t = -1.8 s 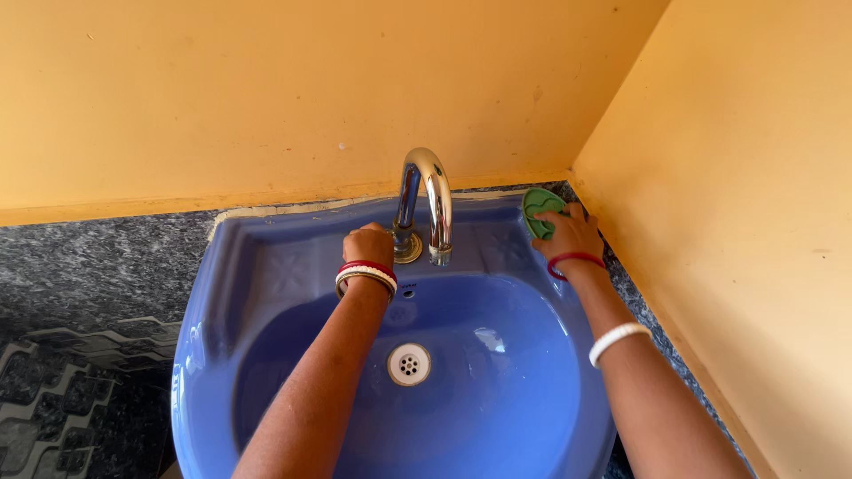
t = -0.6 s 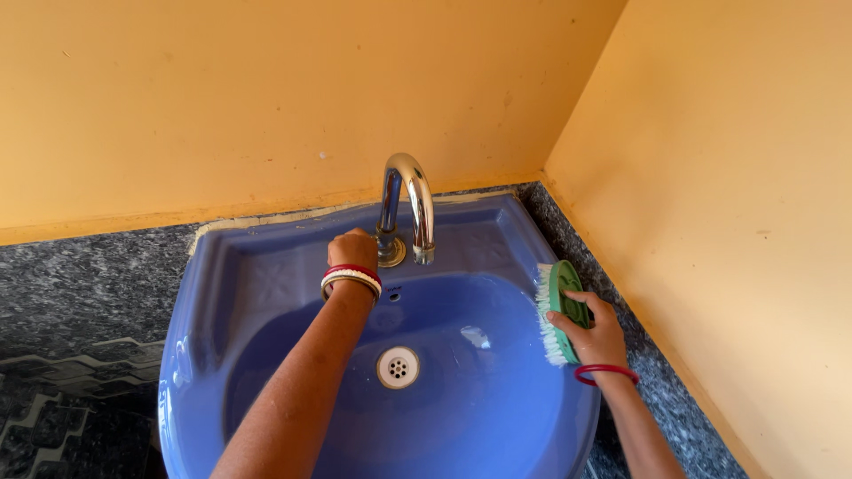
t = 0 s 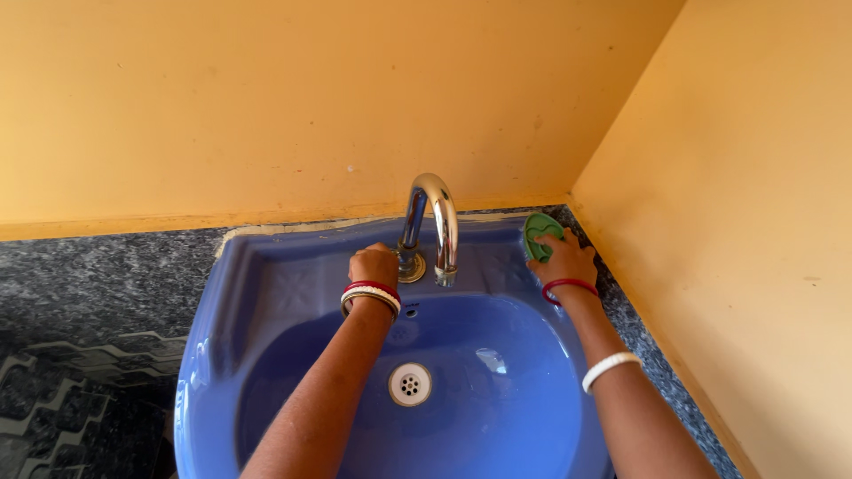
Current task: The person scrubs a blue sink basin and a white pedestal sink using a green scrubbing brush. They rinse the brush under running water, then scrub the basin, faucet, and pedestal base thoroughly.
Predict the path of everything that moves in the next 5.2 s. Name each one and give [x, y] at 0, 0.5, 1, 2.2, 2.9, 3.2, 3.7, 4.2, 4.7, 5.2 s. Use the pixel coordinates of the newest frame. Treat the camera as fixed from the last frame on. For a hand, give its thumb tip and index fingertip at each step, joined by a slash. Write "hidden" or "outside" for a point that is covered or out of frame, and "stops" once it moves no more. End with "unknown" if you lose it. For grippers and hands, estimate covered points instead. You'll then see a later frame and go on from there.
green scrubbing brush: [543, 239] [554, 258] [566, 309] [466, 281] [467, 266] [509, 281] [430, 262] [441, 264] [433, 288] [441, 272]
left hand: [376, 273]/[366, 253] [375, 273]/[367, 256] [389, 273]/[382, 260] [390, 286]/[382, 269] [378, 273]/[368, 255] [377, 275]/[369, 255] [380, 270]/[369, 257] [381, 274]/[372, 258] [384, 275]/[374, 260] [386, 279]/[375, 266]
right hand: [529, 266]/[540, 237] [537, 281]/[552, 254] [543, 329]/[563, 300] [455, 308]/[474, 285] [442, 293]/[455, 268] [484, 305]/[499, 281] [418, 288]/[430, 261] [430, 295]/[441, 264] [454, 283]/[447, 285] [453, 254]/[451, 267]

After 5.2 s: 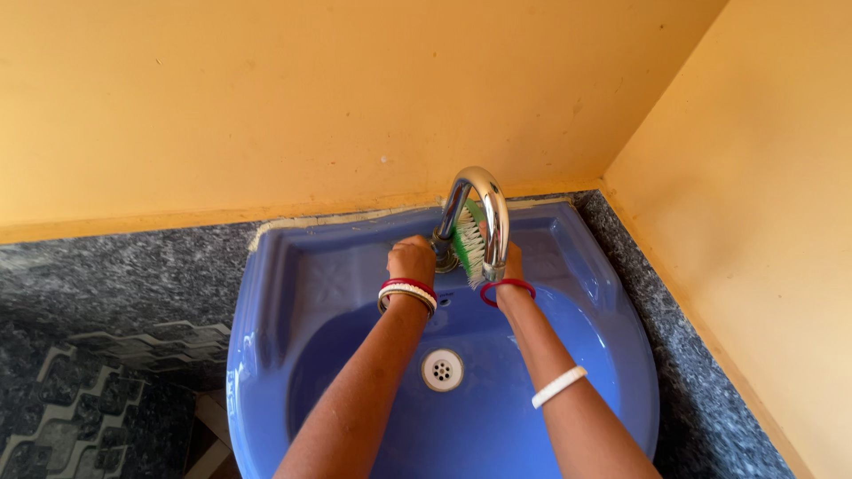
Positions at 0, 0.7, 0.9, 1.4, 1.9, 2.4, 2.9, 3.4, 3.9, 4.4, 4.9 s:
green scrubbing brush: [470, 243] [467, 240] [464, 247] [533, 256] [461, 280] [571, 270] [653, 395] [648, 288] [655, 423] [671, 352] [658, 335]
right hand: [481, 224]/[479, 236] [466, 237]/[478, 225] [447, 267]/[459, 239] [517, 280]/[527, 253] [435, 308]/[455, 281] [558, 305]/[570, 273] [623, 421]/[649, 389] [618, 304]/[643, 279] [624, 449]/[645, 412] [643, 372]/[668, 346] [625, 358]/[652, 328]

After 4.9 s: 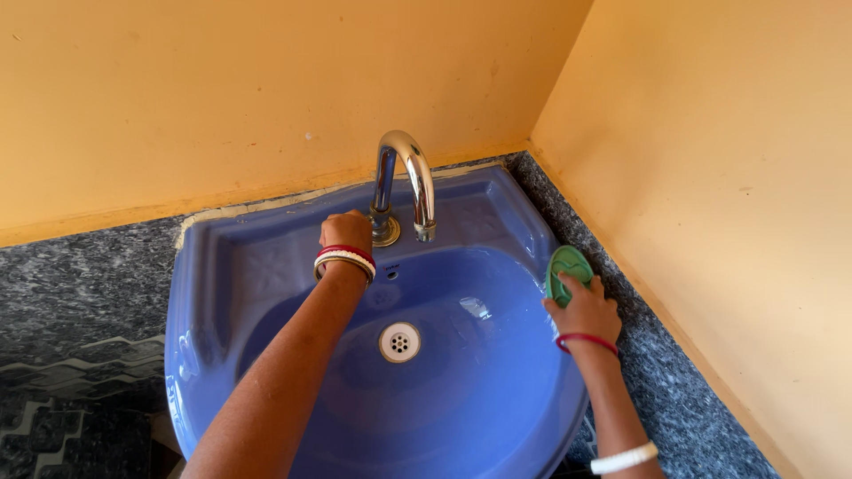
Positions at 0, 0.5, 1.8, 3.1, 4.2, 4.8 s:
green scrubbing brush: [568, 278] [540, 280] [466, 219] [404, 304] [421, 303] [423, 302]
chrome faucet handle: hidden hidden hidden [350, 223] [357, 242] [361, 240]
left hand: [346, 241]/[341, 227] [345, 242]/[339, 230] [349, 241]/[342, 230] [361, 227]/[353, 224] [354, 218]/[351, 224] [349, 261]/[366, 233]
right hand: [545, 303]/[563, 273] [523, 307]/[534, 275] [454, 244]/[463, 217] [422, 291]/[419, 287] [449, 303]/[416, 303] [453, 300]/[419, 297]

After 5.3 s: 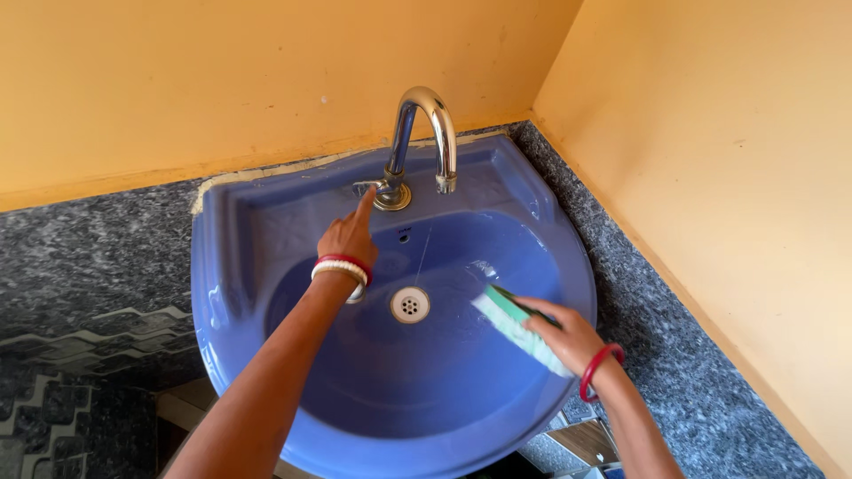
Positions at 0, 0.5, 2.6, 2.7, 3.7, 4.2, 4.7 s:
green scrubbing brush: [522, 327] [556, 354] [587, 420] [576, 390] [581, 448] outside [450, 466]
left hand: [362, 241]/[371, 190] [387, 361]/[379, 319] [477, 391]/[465, 369] [475, 395]/[464, 369] [482, 362]/[469, 336] outside/[422, 457] outside
right hand: [526, 326]/[517, 307] [546, 390]/[549, 351] [572, 428]/[609, 421] [579, 405]/[602, 385] [577, 461]/[590, 442] outside [437, 459]/[447, 478]

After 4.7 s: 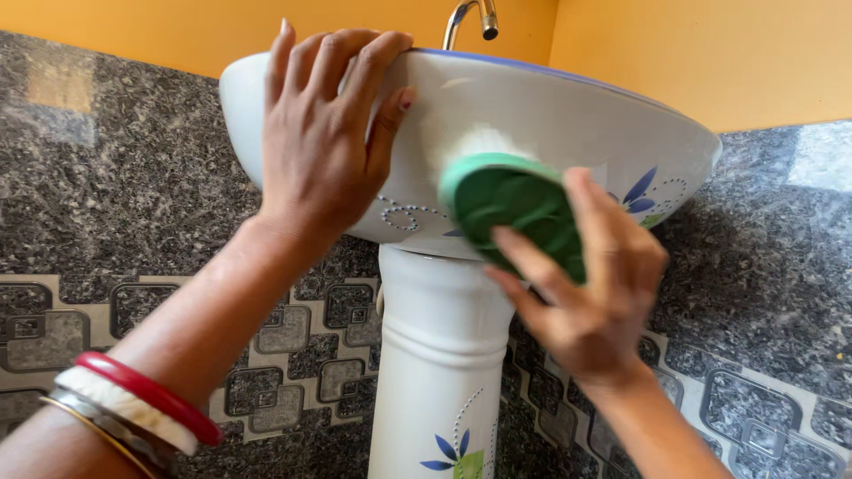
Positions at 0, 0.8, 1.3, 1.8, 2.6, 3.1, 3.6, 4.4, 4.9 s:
green scrubbing brush: [513, 213] [419, 222] [601, 248] [386, 247] [311, 198] [461, 171] [684, 216] [681, 204] [638, 251]
left hand: [411, 84]/[401, 33] [363, 8]/[404, 44] [367, 15]/[401, 37] [355, 13]/[388, 40] [286, 31]/[324, 79] [314, 43]/[320, 79] [568, 97]/[538, 90] [584, 88]/[552, 63] [598, 75]/[557, 71]
right hand: [494, 274]/[513, 236] [416, 252]/[399, 245] [607, 282]/[574, 273] [389, 278]/[374, 267] [313, 244]/[281, 209] [456, 230]/[449, 163] [620, 255]/[712, 200] [651, 239]/[697, 212] [648, 259]/[660, 240]

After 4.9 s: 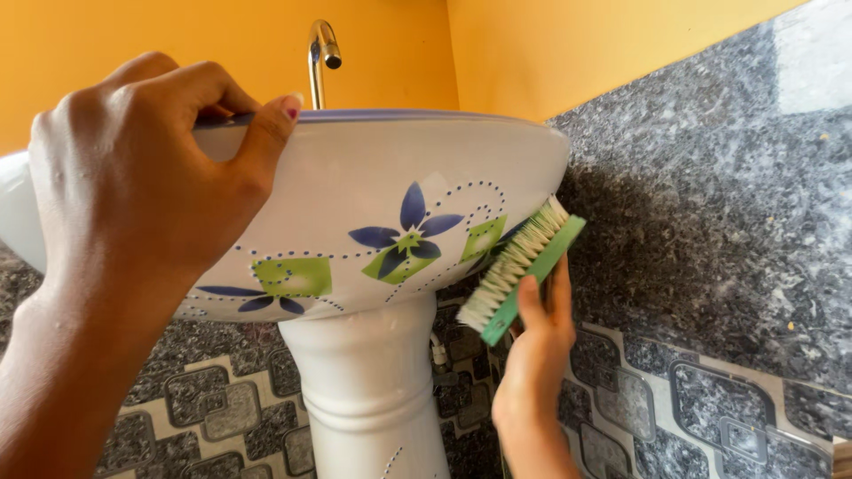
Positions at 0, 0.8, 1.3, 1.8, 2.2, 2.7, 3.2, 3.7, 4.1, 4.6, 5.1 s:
green scrubbing brush: [523, 271] [525, 249] [530, 261] [394, 282] [546, 234] [338, 238] [546, 260] [393, 261] [496, 287] [322, 319] [513, 280]
left hand: [289, 111]/[237, 120] [261, 104]/[212, 136] [254, 96]/[209, 145] [256, 100]/[218, 144] [253, 104]/[217, 160] [226, 98]/[211, 141] [240, 119]/[234, 152] [224, 117]/[225, 147] [235, 120]/[230, 143] [231, 96]/[242, 159] [208, 90]/[227, 118]
right hand: [529, 282]/[552, 250] [529, 254]/[560, 223] [555, 247]/[540, 245] [327, 347]/[401, 291] [529, 244]/[576, 204] [304, 321]/[337, 248] [553, 248]/[582, 222] [359, 325]/[386, 267] [511, 276]/[528, 259] [279, 364]/[326, 327] [528, 276]/[549, 267]

